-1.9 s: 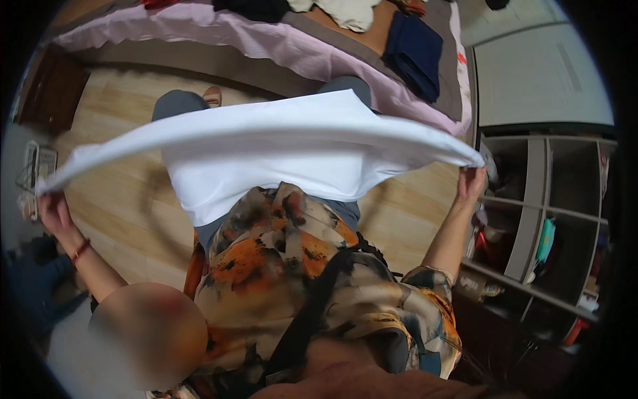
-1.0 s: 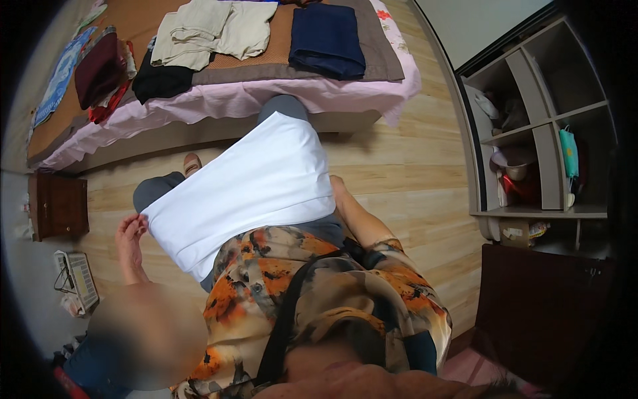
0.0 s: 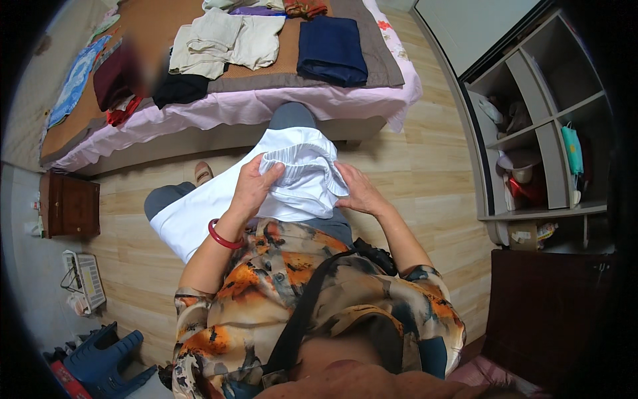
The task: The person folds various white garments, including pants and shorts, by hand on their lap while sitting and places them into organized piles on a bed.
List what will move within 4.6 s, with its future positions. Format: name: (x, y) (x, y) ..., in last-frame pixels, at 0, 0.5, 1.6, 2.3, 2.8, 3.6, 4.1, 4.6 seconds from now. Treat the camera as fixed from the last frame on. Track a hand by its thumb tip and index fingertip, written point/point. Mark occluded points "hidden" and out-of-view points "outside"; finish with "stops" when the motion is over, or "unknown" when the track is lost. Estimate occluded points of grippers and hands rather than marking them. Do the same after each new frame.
white pants: (279, 190) (258, 197) (264, 191) (254, 177) (193, 134) (86, 168) (57, 141) (50, 137)
left hand: (283, 165)/(286, 157) (201, 233)/(208, 190) (258, 171)/(247, 147) (224, 175)/(223, 167) (122, 125)/(100, 108) unknown
right hand: (339, 200)/(336, 163) (400, 203)/(381, 182) (263, 164)/(263, 151) (249, 157)/(235, 135) (105, 103)/(92, 86) unknown

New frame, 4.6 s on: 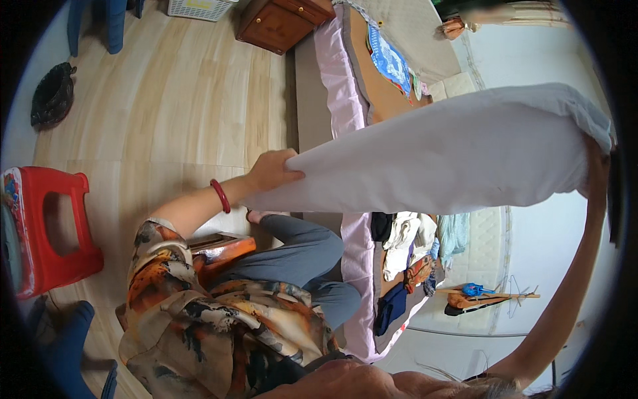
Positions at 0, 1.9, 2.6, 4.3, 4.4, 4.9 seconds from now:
white pants: (439, 155) (401, 267) (303, 306) (299, 270) stops
left hand: (301, 177)/(296, 165) (295, 147)/(299, 145) (281, 199)/(276, 192) (277, 215)/(276, 222) (277, 216)/(278, 218) (283, 184)/(288, 174)

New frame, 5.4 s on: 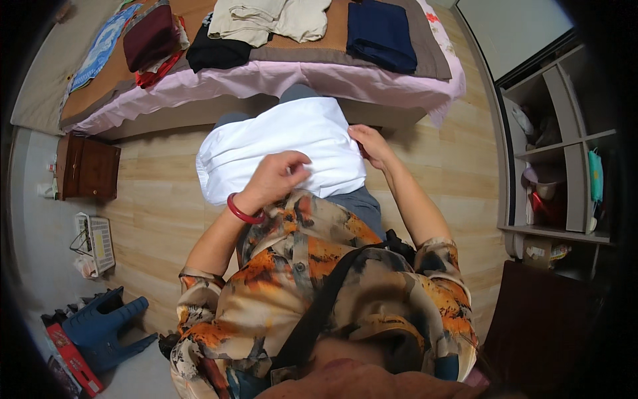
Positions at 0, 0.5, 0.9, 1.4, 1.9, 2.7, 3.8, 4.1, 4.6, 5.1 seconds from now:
white pants: (279, 145) (285, 147) (283, 150) (255, 149) (246, 153) (101, 166) (270, 147) (277, 155) (276, 157) (265, 156)
left hand: (307, 174)/(307, 165) (311, 192)/(308, 192) (311, 202)/(303, 202) (216, 161)/(231, 153) (240, 164)/(257, 158) (33, 188)/(38, 178) (371, 165)/(366, 166) (374, 190)/(375, 188) (231, 180)/(216, 164) (250, 211)/(234, 197)
right hand: (348, 129)/(347, 135) (344, 127)/(345, 113) (350, 129)/(337, 121) (304, 99)/(304, 96) (276, 97)/(277, 91) (97, 75)/(97, 65) (356, 76)/(348, 79) (359, 103)/(355, 103) (358, 136)/(362, 118) (344, 193)/(339, 184)

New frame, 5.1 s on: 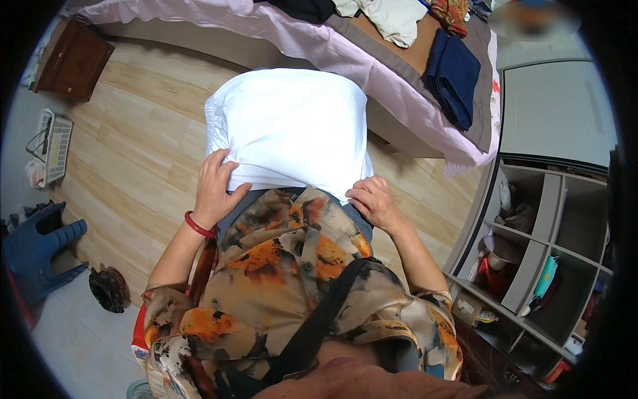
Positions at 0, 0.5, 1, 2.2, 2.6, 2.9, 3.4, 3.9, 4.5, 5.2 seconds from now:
white pants: (289, 132) (288, 131) (278, 127) (297, 127) (300, 126) (298, 130) (301, 130) (261, 126) (261, 132) (253, 135)
left hand: (247, 184)/(235, 163) (219, 160)/(219, 159) (216, 125)/(232, 118) (283, 106)/(263, 83) (310, 170)/(298, 126) (243, 119)/(254, 105) (268, 153)/(275, 132) (295, 176)/(301, 153) (289, 98)/(290, 80) (214, 135)/(228, 131)
right hand: (351, 204)/(351, 194) (359, 197)/(362, 195) (232, 159)/(224, 130) (304, 139)/(296, 125) (368, 139)/(358, 143) (370, 136)/(355, 137) (377, 143)/(359, 118) (263, 137)/(254, 86) (234, 189)/(230, 169) (271, 149)/(276, 136)

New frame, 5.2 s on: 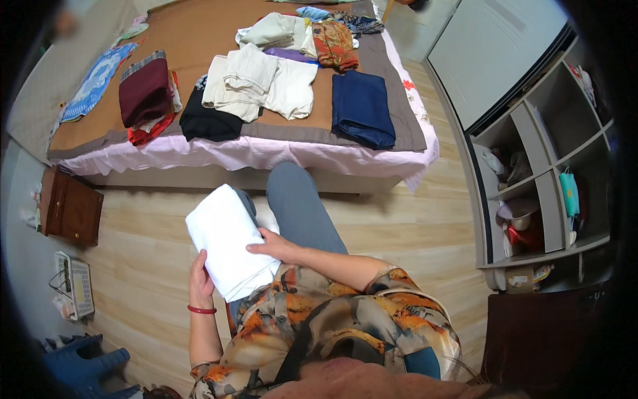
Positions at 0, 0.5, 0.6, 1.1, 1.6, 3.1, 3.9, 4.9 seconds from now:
white pants: (231, 241) (246, 230) (260, 216) (365, 94) (363, 113) (365, 102) stops
cream pants: (272, 82) (272, 82) (272, 82) (272, 82) (272, 82) (268, 78) (289, 137) (232, 224)
left hand: (204, 250)/(215, 244) (224, 239)/(221, 225) (234, 220)/(232, 206) (347, 93)/(343, 88) (346, 123)/(336, 115) (229, 291)/(295, 290) (240, 195)/(260, 187) (219, 223)/(235, 206)
right hand: (247, 246)/(251, 235) (268, 239)/(264, 219) (282, 224)/(277, 203) (382, 106)/(384, 98) (352, 90)/(363, 75) (262, 96)/(268, 73) (298, 173)/(288, 157) (247, 256)/(239, 235)

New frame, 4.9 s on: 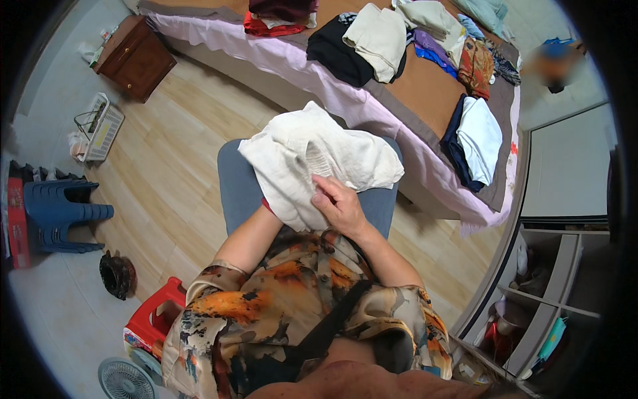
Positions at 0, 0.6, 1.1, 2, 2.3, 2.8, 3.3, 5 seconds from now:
cream pants: (314, 162) (286, 167) (268, 185) (275, 186) (273, 187) (261, 175) (237, 176) (311, 10)
left hand: (297, 152)/(321, 146) (277, 146)/(301, 143) (218, 156)/(232, 152) (263, 177)/(256, 158) (260, 176)/(253, 169) (213, 117)/(206, 119) (165, 101)/(153, 103) unknown
right hand: (311, 200)/(314, 176) (300, 197)/(301, 177) (315, 198)/(310, 189) (318, 215)/(317, 201) (311, 203)/(306, 210) (337, 165)/(333, 154) (347, 114)/(333, 105) unknown

